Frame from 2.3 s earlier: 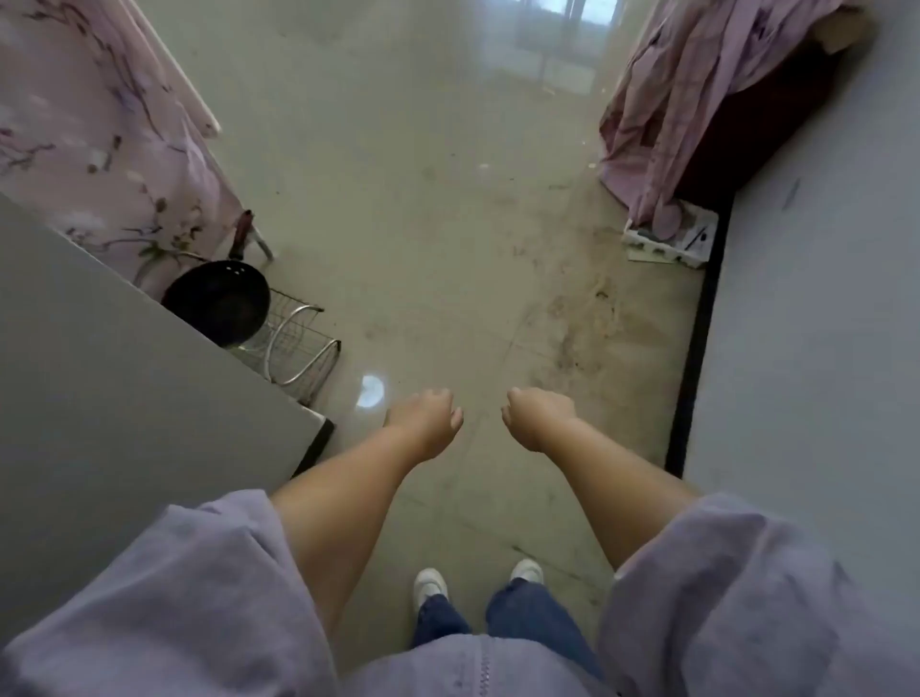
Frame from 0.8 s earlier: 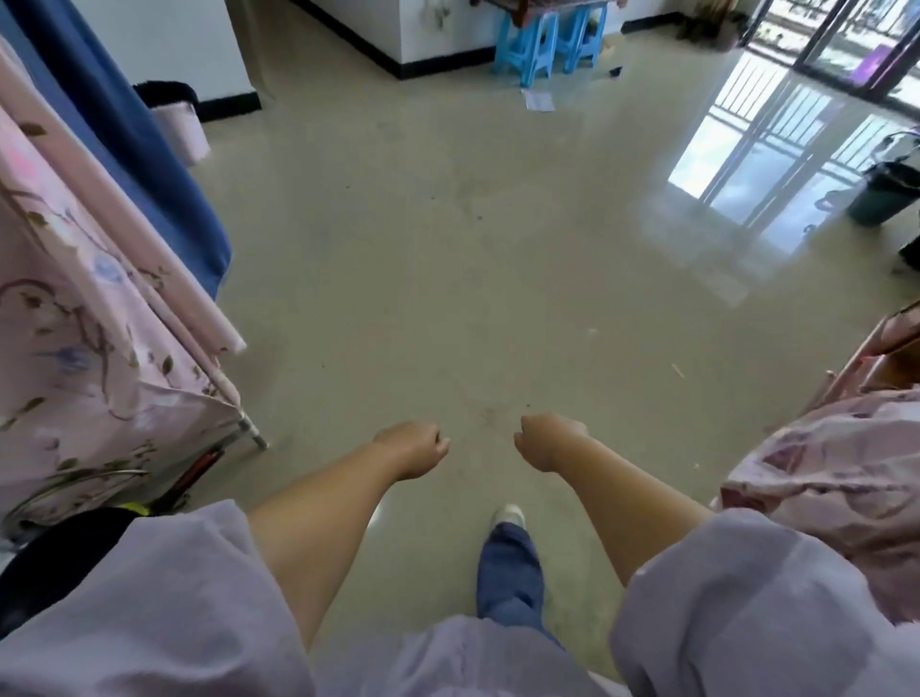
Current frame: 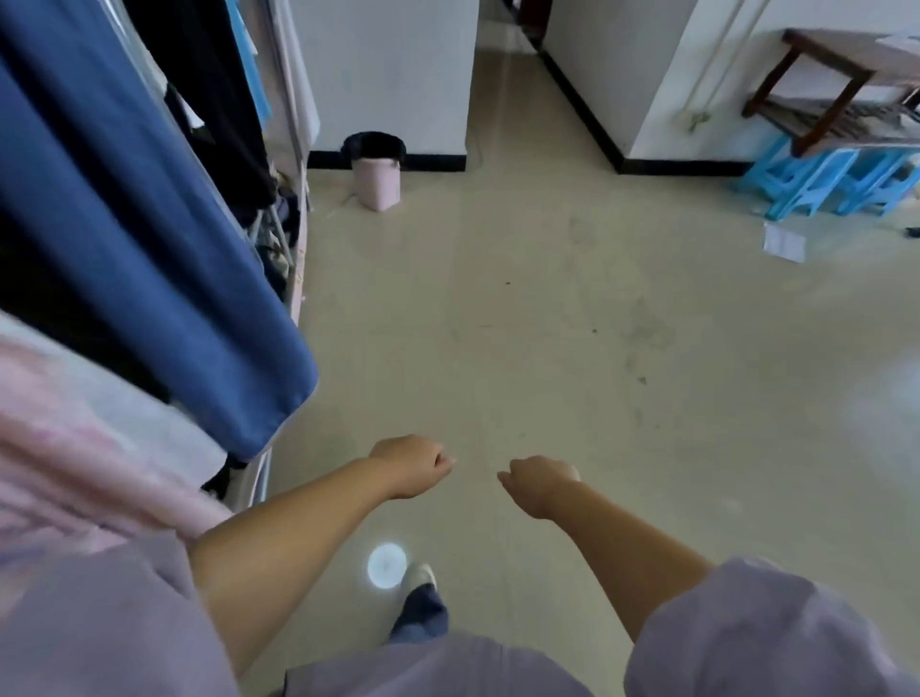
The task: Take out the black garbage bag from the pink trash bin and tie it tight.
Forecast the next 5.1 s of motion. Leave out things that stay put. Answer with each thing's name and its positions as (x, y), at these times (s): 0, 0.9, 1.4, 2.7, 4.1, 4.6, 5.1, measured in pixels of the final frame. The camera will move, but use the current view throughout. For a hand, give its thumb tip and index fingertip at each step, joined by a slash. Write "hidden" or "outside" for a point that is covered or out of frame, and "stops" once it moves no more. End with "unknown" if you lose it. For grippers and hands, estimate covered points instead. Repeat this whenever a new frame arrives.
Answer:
left hand: (452, 452)/(427, 470) (437, 157)/(426, 172) (397, 86)/(389, 101) (359, 154)/(359, 168) (384, 135)/(386, 143) (368, 130)/(370, 132) (382, 141)/(389, 144)
right hand: (505, 468)/(518, 475) (463, 158)/(469, 168) (428, 94)/(429, 102) (400, 153)/(400, 166) (390, 133)/(386, 133) (391, 148)/(380, 146) (396, 143)/(390, 131)

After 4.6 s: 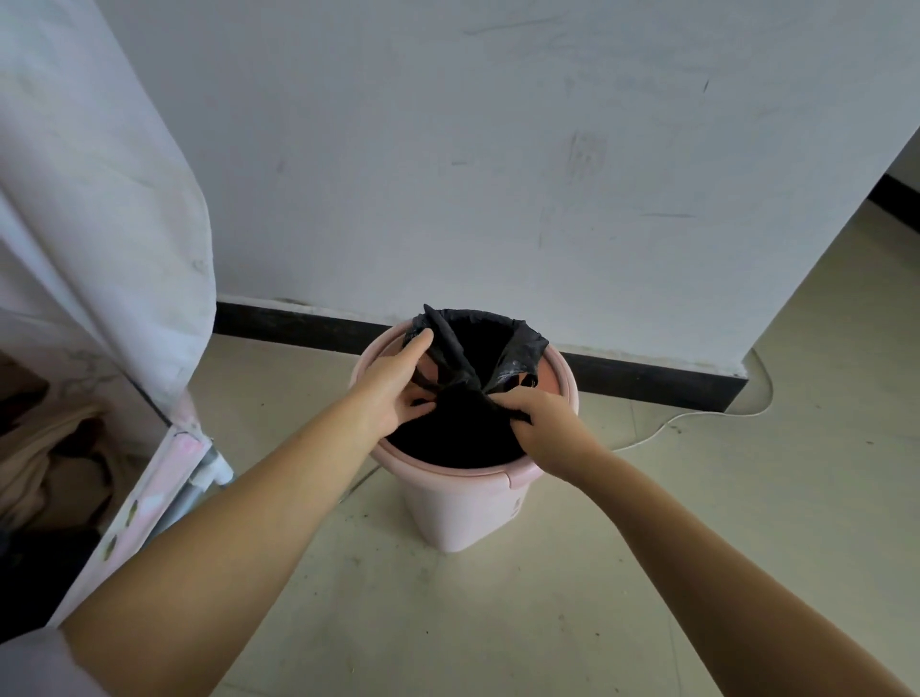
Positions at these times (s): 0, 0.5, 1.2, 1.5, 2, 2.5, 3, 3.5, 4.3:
black garbage bag: (469, 388) (512, 402) (519, 424) (505, 436) (502, 442) (495, 397) (588, 262) (732, 495) (689, 562)
left hand: (439, 334)/(446, 340) (488, 384)/(518, 389) (510, 402)/(513, 404) (520, 390)/(534, 402) (502, 380)/(518, 374) (417, 417)/(407, 405) (422, 412)/(400, 396) (431, 400)/(407, 388) (695, 435)/(680, 435)
right hand: (520, 416)/(477, 400) (547, 395)/(533, 342) (550, 424)/(524, 433) (548, 413)/(516, 363) (496, 420)/(495, 374) (540, 323)/(529, 319) (753, 141)/(755, 129) (737, 375)/(731, 374) (713, 496)/(691, 419)

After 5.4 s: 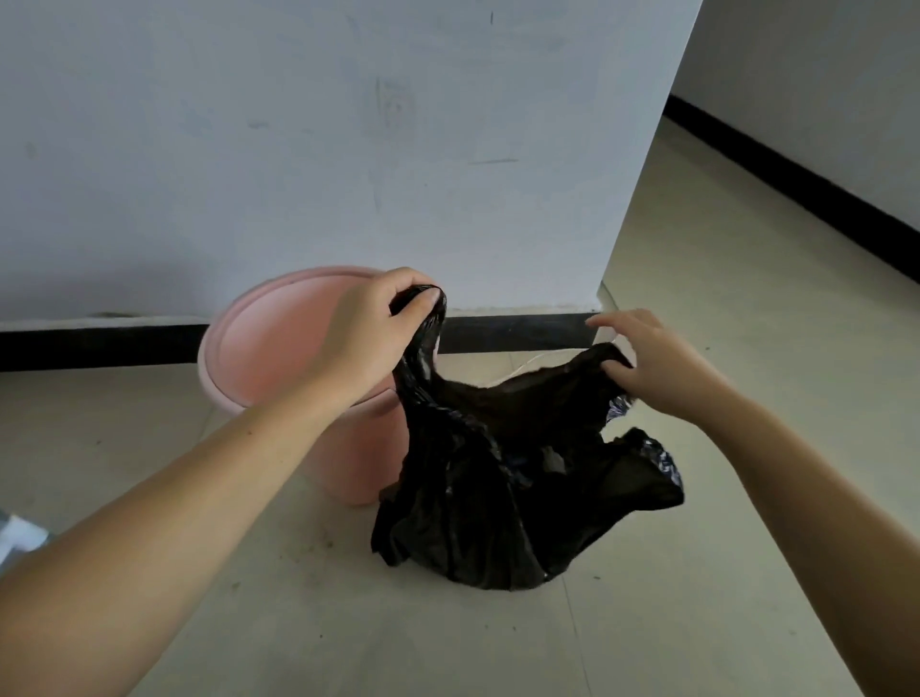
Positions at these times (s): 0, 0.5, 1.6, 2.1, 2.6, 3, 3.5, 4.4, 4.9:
black garbage bag: (503, 467) (484, 466) (517, 457) (497, 460) (503, 484) (515, 495) (510, 504) (495, 531) (497, 525)
left hand: (431, 290)/(444, 298) (445, 290)/(458, 305) (431, 277)/(439, 302) (449, 281)/(468, 281) (540, 319)/(587, 319) (557, 424)/(567, 387) (519, 398)/(537, 380) (379, 512)/(359, 526) (375, 493)/(375, 504)
right hand: (609, 361)/(583, 329) (539, 384)/(570, 406) (637, 369)/(669, 362) (641, 296)/(651, 306) (489, 403)/(484, 371) (548, 315)/(502, 341) (548, 389)/(530, 365) (647, 453)/(633, 473) (646, 405)/(650, 419)

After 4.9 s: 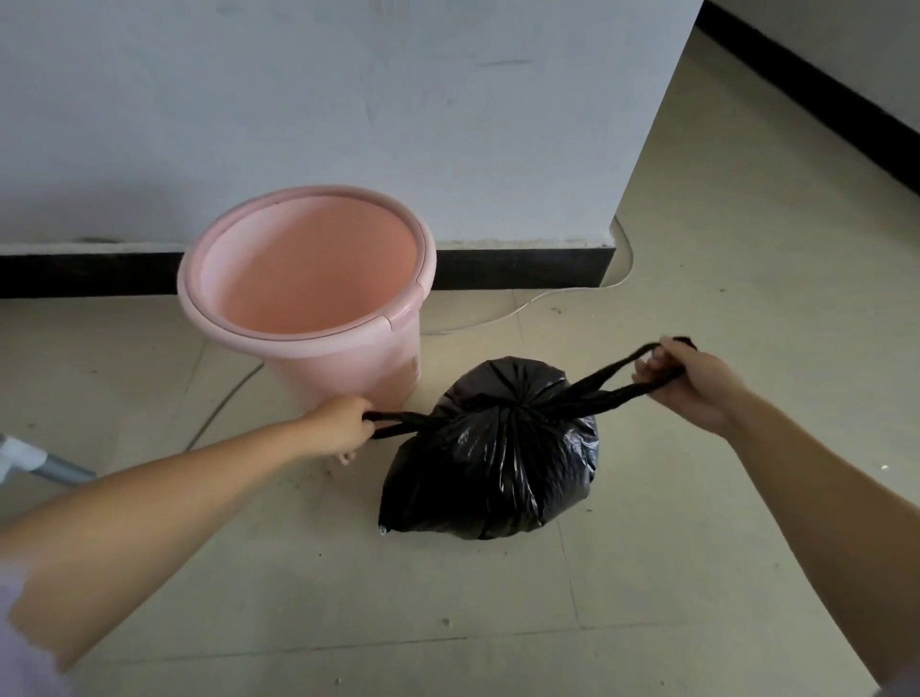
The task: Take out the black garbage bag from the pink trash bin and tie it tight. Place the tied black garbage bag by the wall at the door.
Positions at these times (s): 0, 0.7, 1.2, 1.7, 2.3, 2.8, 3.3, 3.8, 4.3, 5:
black garbage bag: (492, 457) (507, 479) (512, 479) (565, 379) hidden hidden hidden hidden hidden hidden
left hand: (369, 424)/(369, 434) (518, 390)/(504, 397) (514, 395)/(485, 408) (603, 259)/(553, 307) unknown
right hand: (654, 341)/(657, 355) (505, 396)/(519, 410) (536, 397)/(547, 399) (651, 263)/(669, 290) unknown

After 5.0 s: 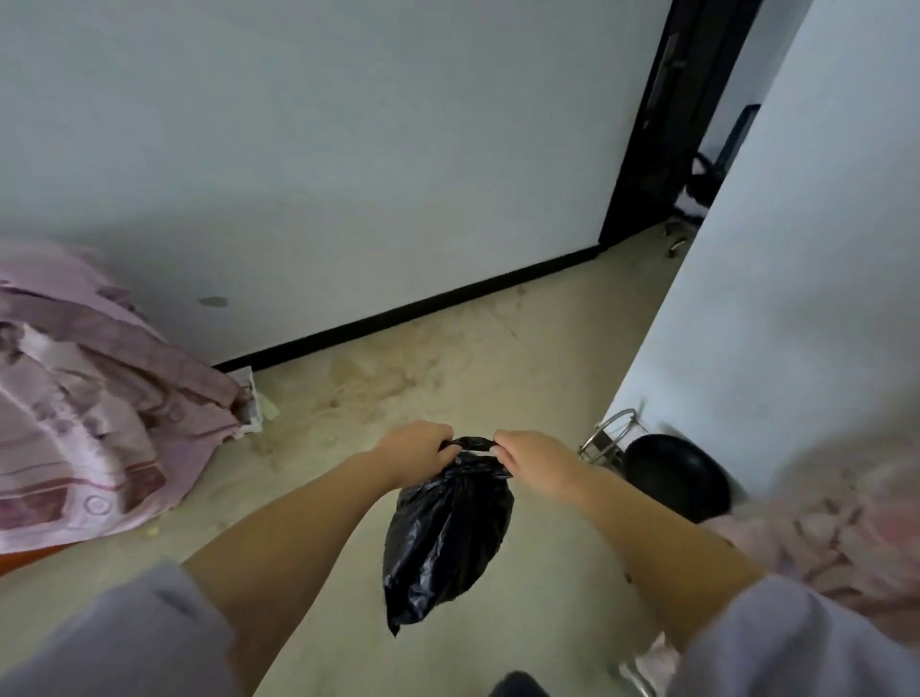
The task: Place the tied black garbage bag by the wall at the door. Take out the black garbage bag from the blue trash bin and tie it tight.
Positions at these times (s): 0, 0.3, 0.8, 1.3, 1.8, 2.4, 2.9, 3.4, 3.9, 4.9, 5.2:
black garbage bag: (447, 532) (481, 393) (514, 271) (542, 217) (596, 187) (610, 175) (604, 206) (581, 242) stops
left hand: (458, 442)/(438, 453) (486, 334)/(473, 342) (520, 236)/(509, 244) (552, 197)/(545, 198) (598, 171)/(591, 176) (608, 164)/(604, 170) (591, 185)/(592, 187) (569, 198)/(576, 192) (577, 190)/(580, 189) (515, 146)/(512, 154) (510, 161)/(504, 169)
right hand: (491, 444)/(506, 455) (512, 335)/(524, 343) (538, 237)/(545, 243) (571, 196)/(575, 205) (612, 169)/(615, 177) (621, 158)/(625, 161) (606, 192)/(607, 198) (589, 231)/(590, 236) (588, 221)/(588, 221) (528, 147)/(529, 153) (508, 159)/(506, 165)

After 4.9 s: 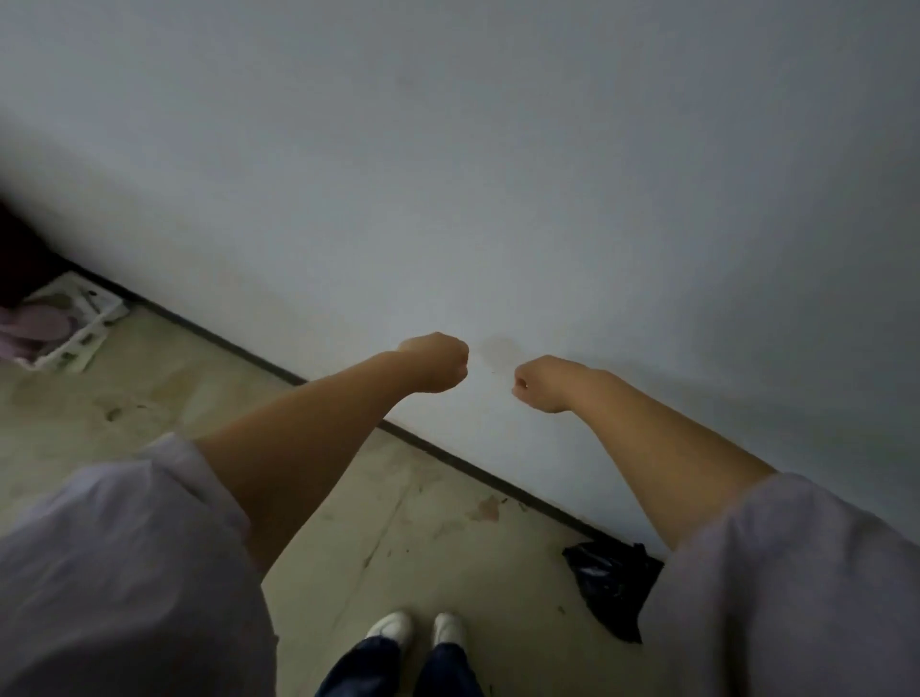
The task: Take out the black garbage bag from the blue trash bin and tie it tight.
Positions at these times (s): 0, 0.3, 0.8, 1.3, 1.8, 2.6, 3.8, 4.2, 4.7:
left hand: (455, 360)/(451, 367) (257, 419)/(262, 415) outside outside outside outside outside outside outside
right hand: (516, 384)/(529, 391) (356, 387)/(372, 387) outside outside outside outside outside outside outside

